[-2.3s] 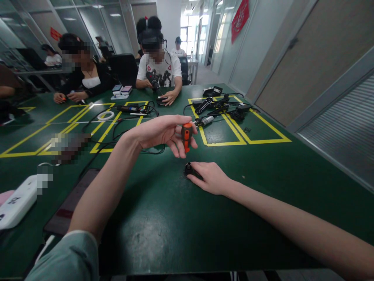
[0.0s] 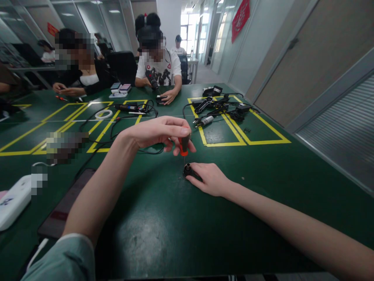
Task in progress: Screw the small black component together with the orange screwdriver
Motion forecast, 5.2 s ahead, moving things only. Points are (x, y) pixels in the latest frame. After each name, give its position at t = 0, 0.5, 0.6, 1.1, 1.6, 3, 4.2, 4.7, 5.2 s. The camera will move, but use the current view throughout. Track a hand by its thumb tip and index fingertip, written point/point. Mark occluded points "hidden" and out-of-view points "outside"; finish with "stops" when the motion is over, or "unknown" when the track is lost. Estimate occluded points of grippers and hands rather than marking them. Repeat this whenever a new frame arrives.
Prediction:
left hand: (195, 136)/(189, 141) (196, 122)/(190, 141) (195, 128)/(187, 141) (196, 139)/(188, 146) (197, 131)/(191, 147) (189, 121)/(188, 145) (187, 122)/(189, 142) (189, 126)/(193, 141) (194, 132)/(191, 131)

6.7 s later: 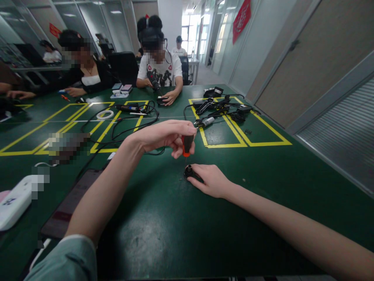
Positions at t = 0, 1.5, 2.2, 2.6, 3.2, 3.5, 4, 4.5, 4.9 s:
left hand: (201, 136)/(193, 141) (194, 117)/(198, 146) (199, 126)/(191, 143) (198, 126)/(197, 139) (194, 128)/(191, 140) (198, 128)/(196, 144) (192, 129)/(193, 141) (192, 123)/(193, 143) (195, 134)/(195, 145)

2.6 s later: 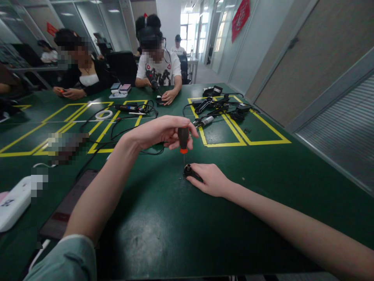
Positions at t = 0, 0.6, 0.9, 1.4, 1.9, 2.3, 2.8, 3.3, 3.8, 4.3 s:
left hand: (196, 125)/(196, 138) (192, 127)/(190, 139) (196, 127)/(195, 143) (191, 128)/(192, 140) (190, 122)/(192, 143) (194, 133)/(193, 144) (192, 122)/(191, 145) (187, 126)/(194, 141) (196, 129)/(198, 136) (192, 128)/(196, 140)

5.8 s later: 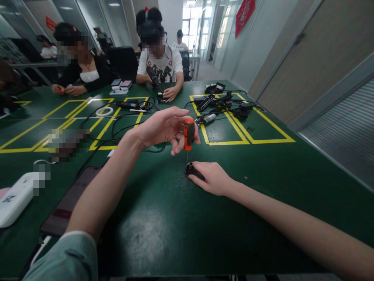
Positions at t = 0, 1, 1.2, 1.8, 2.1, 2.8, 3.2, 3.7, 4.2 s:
left hand: (196, 113)/(196, 138) (195, 120)/(193, 141) (199, 127)/(195, 138) (203, 125)/(188, 139) (205, 131)/(203, 133) (198, 137)/(208, 134) (198, 139)/(207, 138) (196, 140)/(212, 136) (195, 140)/(213, 136)

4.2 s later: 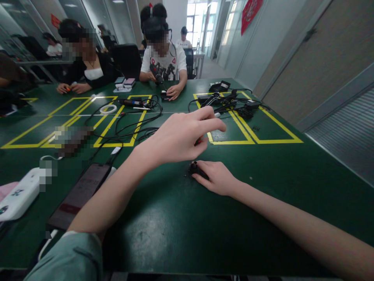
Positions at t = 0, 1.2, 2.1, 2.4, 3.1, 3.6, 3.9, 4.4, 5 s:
orange and black screwdriver: (199, 142) (198, 142) (190, 138) (190, 141) (184, 147) (180, 151) (184, 141) (192, 149) (187, 150)
left hand: (200, 139)/(218, 135) (202, 141)/(216, 138) (200, 144)/(215, 142) (203, 144)/(214, 140) (199, 138)/(208, 138) (196, 142)/(211, 134) (203, 139)/(216, 136) (203, 142)/(219, 138) (200, 139)/(218, 135)

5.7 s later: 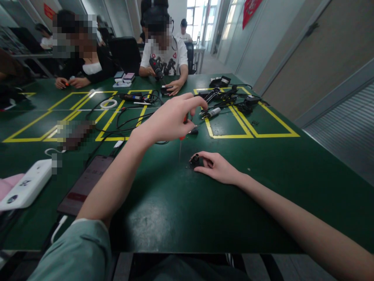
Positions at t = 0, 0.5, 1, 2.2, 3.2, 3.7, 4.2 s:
orange and black screwdriver: (183, 134) (179, 157) (185, 164) (185, 164) (185, 164) (180, 160) (183, 158)
left hand: (187, 122)/(204, 113) (188, 154)/(194, 147) (182, 162)/(195, 150) (189, 163)/(201, 156) (194, 163)/(197, 158) (189, 155)/(178, 154) (190, 156)/(183, 154)
right hand: (192, 168)/(191, 160) (194, 168)/(190, 160) (195, 166)/(192, 165) (200, 167)/(194, 165) (199, 170)/(196, 155) stops

